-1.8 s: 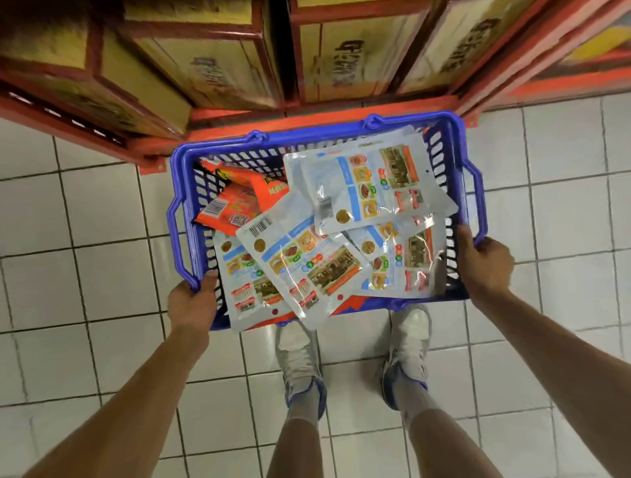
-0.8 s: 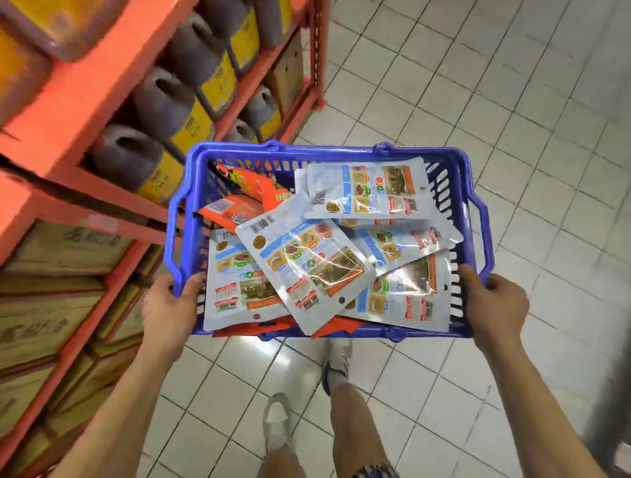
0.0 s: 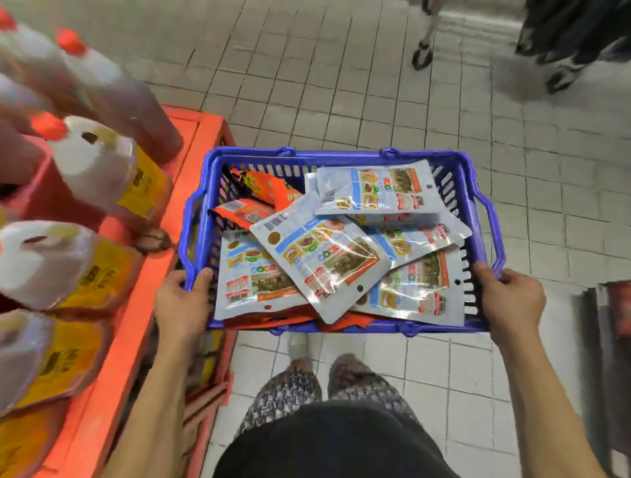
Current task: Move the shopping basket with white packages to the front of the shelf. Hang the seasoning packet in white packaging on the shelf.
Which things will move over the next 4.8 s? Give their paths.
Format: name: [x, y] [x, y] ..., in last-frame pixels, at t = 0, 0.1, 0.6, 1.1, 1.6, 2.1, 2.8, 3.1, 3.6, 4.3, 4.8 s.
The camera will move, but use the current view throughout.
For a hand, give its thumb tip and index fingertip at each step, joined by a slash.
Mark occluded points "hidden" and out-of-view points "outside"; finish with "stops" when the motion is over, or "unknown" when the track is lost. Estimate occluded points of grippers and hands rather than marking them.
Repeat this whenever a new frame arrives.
blue shopping basket: [340, 241] [339, 201] [342, 45] outside outside outside outside outside outside outside outside
white seasoning packet: [320, 256] [320, 256] [320, 256] [320, 256] [320, 256] [320, 256] [320, 256] [320, 256] [320, 256] outside outside
white seasoning packet: [379, 190] [379, 190] [379, 190] [379, 190] [379, 190] [379, 190] [379, 190] [379, 190] [379, 190] [379, 190] outside
left hand: [206, 268]/[207, 281] [206, 223]/[206, 238] [230, 64]/[229, 77] outside outside outside outside outside outside outside outside
right hand: [479, 262]/[480, 289] [477, 226]/[479, 253] [448, 57]/[451, 72] outside outside outside outside outside outside outside outside

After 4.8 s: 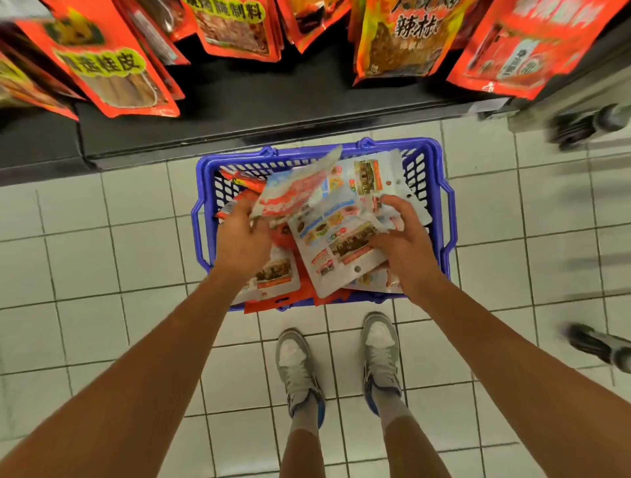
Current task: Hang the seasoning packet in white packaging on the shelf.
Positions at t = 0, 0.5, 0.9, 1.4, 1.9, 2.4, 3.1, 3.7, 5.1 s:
white seasoning packet: [337, 241] [331, 220] hidden hidden hidden hidden hidden hidden hidden
white seasoning packet: [296, 185] [245, 212] outside hidden hidden hidden hidden hidden hidden
left hand: [262, 214]/[262, 202] [165, 255]/[165, 250] unknown
right hand: [371, 240]/[371, 212] [388, 206]/[363, 204] unknown

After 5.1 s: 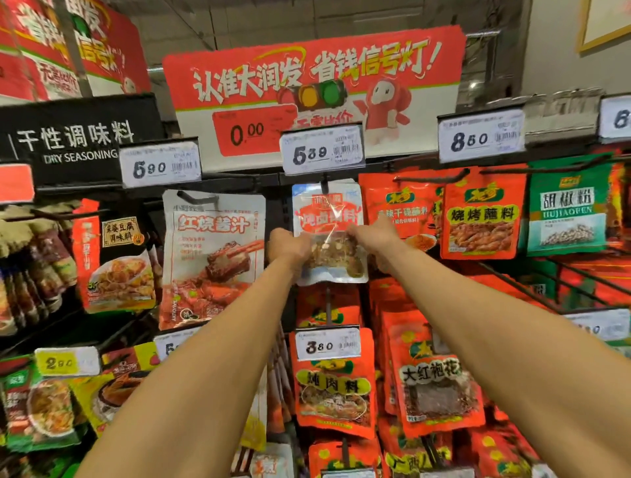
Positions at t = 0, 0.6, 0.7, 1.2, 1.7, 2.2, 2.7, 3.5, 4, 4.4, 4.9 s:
left hand: [308, 233]/[302, 243] [384, 274]/[394, 281] [427, 316]/[437, 321] outside outside outside outside outside outside outside outside
right hand: [346, 227]/[355, 233] [541, 282]/[543, 289] [612, 325]/[617, 335] outside outside outside outside outside outside outside outside

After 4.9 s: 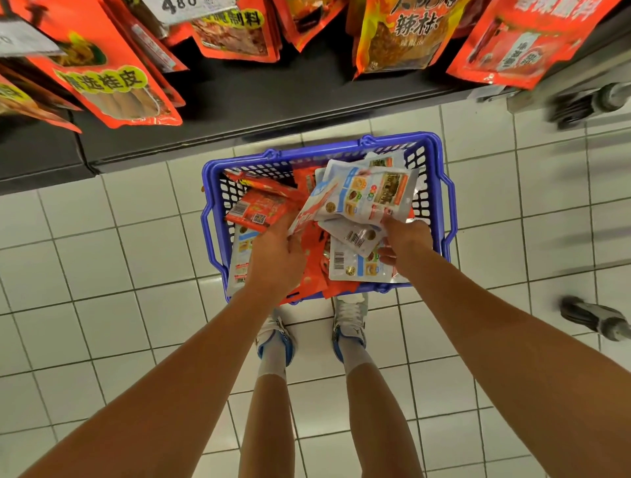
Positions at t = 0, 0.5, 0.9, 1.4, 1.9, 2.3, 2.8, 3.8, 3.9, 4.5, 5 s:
white seasoning packet: [314, 202] [339, 196] [294, 199] hidden hidden hidden hidden hidden hidden hidden hidden
white seasoning packet: [367, 194] [374, 191] [339, 203] hidden hidden hidden hidden hidden hidden hidden hidden
left hand: [297, 229]/[297, 205] [324, 239]/[337, 222] [310, 206]/[312, 193] unknown
right hand: [381, 215]/[387, 225] [358, 214]/[350, 219] [364, 122]/[342, 167] unknown

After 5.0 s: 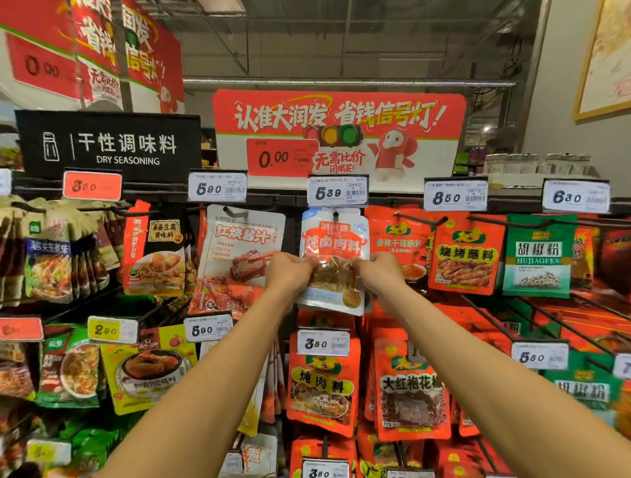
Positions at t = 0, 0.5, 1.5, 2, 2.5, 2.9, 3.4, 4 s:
white seasoning packet: [332, 260] [334, 258] [348, 261] stops
left hand: [317, 255]/[311, 268] [313, 251]/[300, 250] outside outside outside outside outside outside
right hand: [351, 259]/[358, 269] [365, 261]/[366, 272] outside outside outside outside outside outside

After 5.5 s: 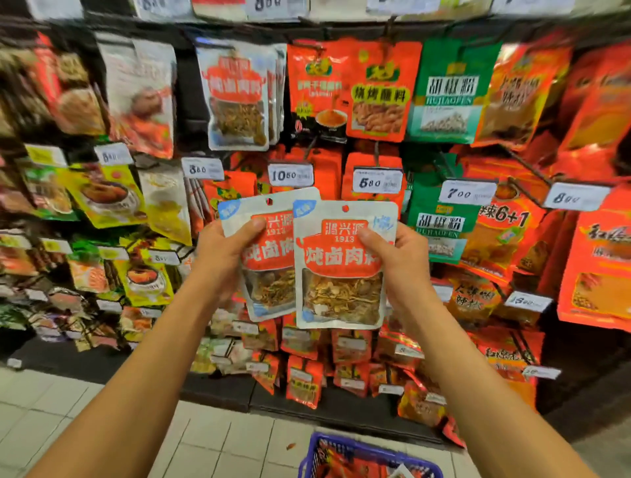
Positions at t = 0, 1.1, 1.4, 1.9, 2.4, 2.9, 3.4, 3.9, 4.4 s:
white seasoning packet: [268, 253] [163, 117] [175, 118] [211, 113] [203, 114] [232, 105] [235, 114] stops
white seasoning packet: [343, 264] [236, 109] [241, 113] [231, 116] [221, 119] [244, 109] hidden hidden hidden
left hand: [263, 222]/[264, 215] [131, 54]/[134, 60] [145, 56]/[149, 63] [183, 55]/[183, 59] [169, 73]/[166, 72] [212, 94]/[206, 100] [189, 84]/[188, 79] [254, 155]/[261, 158] [351, 325]/[356, 328]
right hand: [359, 233]/[357, 226] [208, 53]/[205, 61] [214, 53]/[212, 70] [225, 32]/[238, 72] [210, 72]/[220, 83] [245, 87]/[252, 106] [270, 94]/[270, 101] [379, 170]/[370, 176] [449, 356]/[444, 359]

